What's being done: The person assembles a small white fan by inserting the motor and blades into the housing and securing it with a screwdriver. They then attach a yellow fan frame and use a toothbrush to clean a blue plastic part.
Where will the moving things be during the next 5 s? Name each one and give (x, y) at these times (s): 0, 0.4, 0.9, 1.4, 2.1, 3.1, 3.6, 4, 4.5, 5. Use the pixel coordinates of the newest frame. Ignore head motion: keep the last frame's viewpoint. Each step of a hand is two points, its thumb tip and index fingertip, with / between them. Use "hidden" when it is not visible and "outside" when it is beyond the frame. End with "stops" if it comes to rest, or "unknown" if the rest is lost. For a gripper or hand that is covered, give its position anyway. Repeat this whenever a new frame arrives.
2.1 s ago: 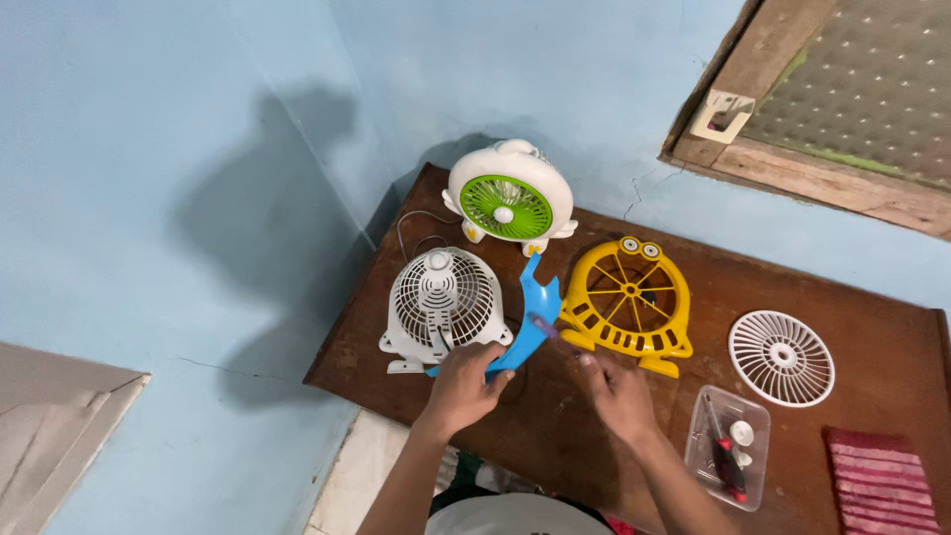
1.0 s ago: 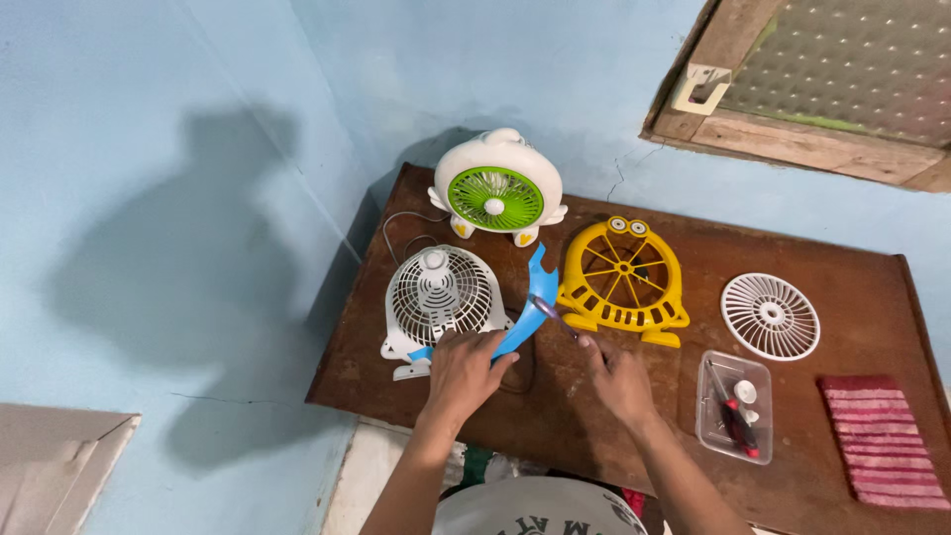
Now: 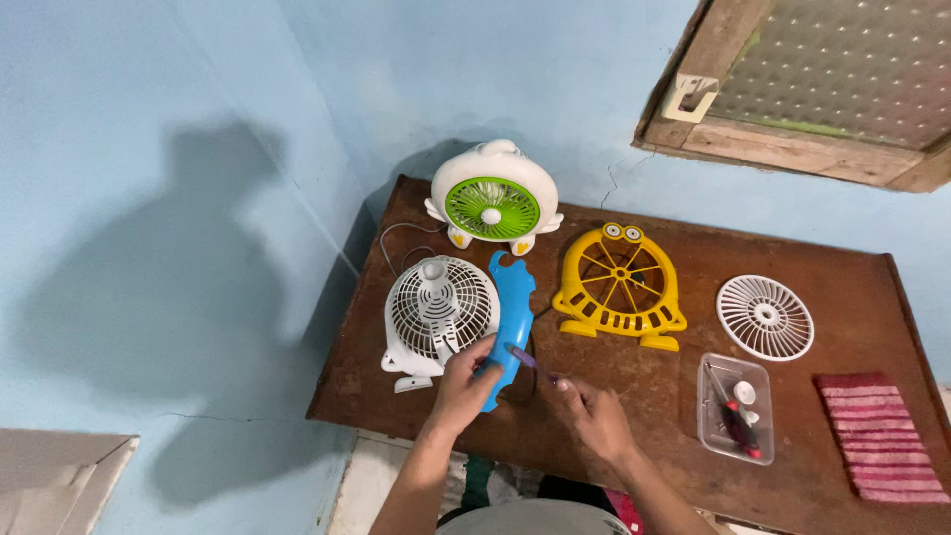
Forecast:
blue curved plastic part: (513, 327) (520, 313) (536, 319) (578, 324) (601, 326) (578, 343) (573, 343) (587, 359) (593, 360) (583, 350)
purple toothbrush: (539, 369) (546, 372) (569, 345) (587, 370) (624, 361) (617, 335) (590, 371) (607, 384) (640, 356) (627, 345)
left hand: (505, 362)/(513, 335) (510, 369)/(508, 326) (522, 369)/(524, 332) (565, 373)/(573, 340) (589, 371)/(585, 352) (583, 362)/(563, 359) (571, 369)/(551, 366) (586, 378)/(568, 368) (587, 376)/(568, 362) (573, 370)/(556, 356)
right hand: (561, 380)/(562, 381) (567, 383)/(567, 382) (589, 364)/(594, 378) (611, 382)/(613, 387) (652, 373)/(650, 378) (642, 347)/(637, 360) (618, 381)/(622, 398) (633, 399)/(635, 414) (656, 381)/(653, 398) (645, 371)/(639, 384)

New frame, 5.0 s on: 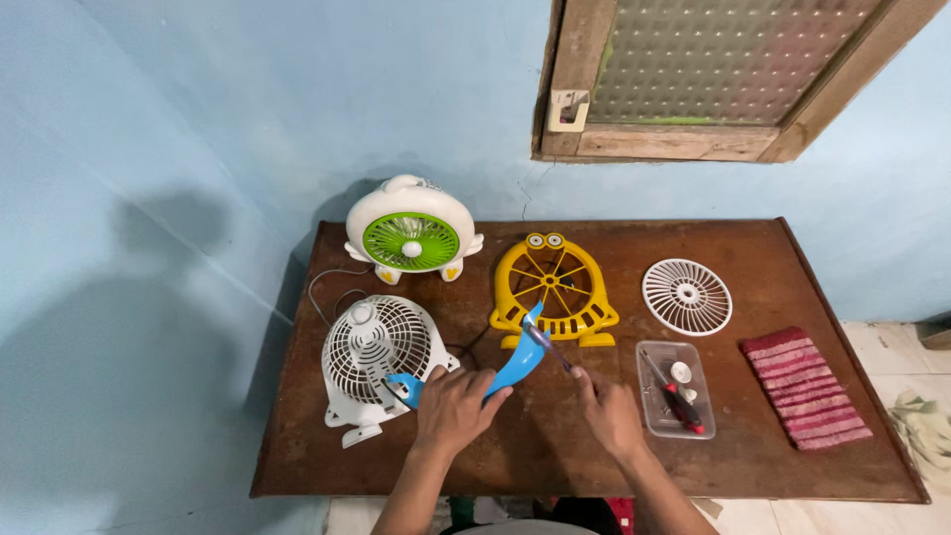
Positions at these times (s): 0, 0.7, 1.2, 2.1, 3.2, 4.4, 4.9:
blue curved plastic part: (511, 370) (490, 375) (500, 371) (493, 353) (503, 382) (526, 391) (571, 389)
purple toothbrush: (557, 354) (539, 353) (534, 387) (524, 395) (535, 385) (592, 381) (613, 375)
left hand: (506, 392)/(487, 381) (483, 399)/(463, 389) (502, 391)/(484, 380) (492, 382)/(488, 363) (507, 397)/(493, 389) (529, 411)/(513, 399) (573, 407)/(563, 391)
right hand: (577, 376)/(576, 389) (557, 377)/(557, 377) (557, 398)/(561, 400) (547, 403)/(557, 414) (559, 397)/(566, 403) (607, 396)/(610, 417) (634, 389)/(634, 411)

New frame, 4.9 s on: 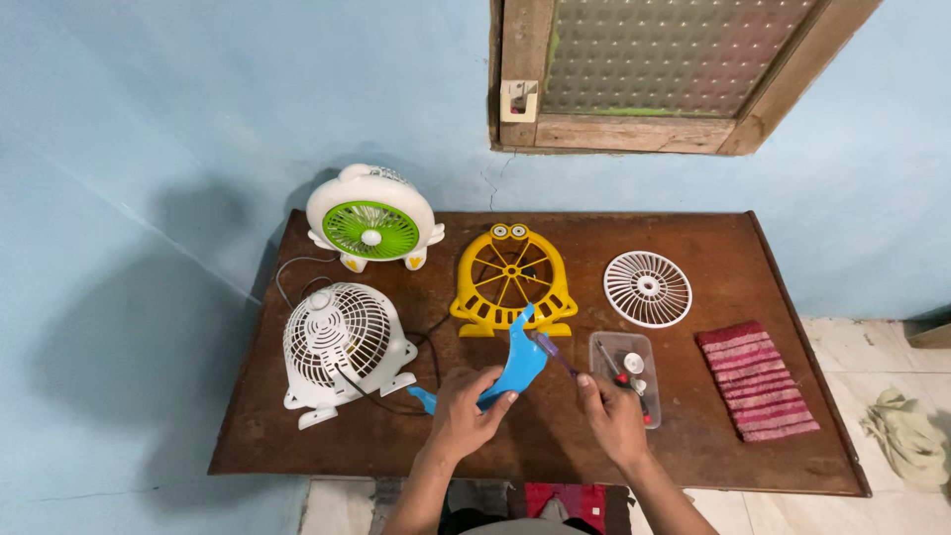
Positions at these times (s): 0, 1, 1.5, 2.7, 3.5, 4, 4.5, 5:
blue curved plastic part: (514, 374) (534, 382) (532, 386) (493, 372) (456, 360) (455, 351) stops
purple toothbrush: (565, 364) (564, 367) (581, 347) (534, 356) (497, 362) (519, 354) (502, 361) (499, 353)
left hand: (515, 392)/(507, 376) (533, 401)/(524, 381) (531, 401)/(521, 382) (490, 390)/(482, 368) (459, 376)/(452, 358) (458, 368)/(453, 348) (452, 364)/(449, 340) (447, 371)/(442, 345)
right hand: (582, 378)/(584, 400) (588, 375)/(588, 383) (598, 365)/(600, 385) (550, 368)/(556, 368) (516, 376)/(519, 377) (534, 372)/(538, 373) (519, 372)/(527, 381) (516, 366)/(524, 375)

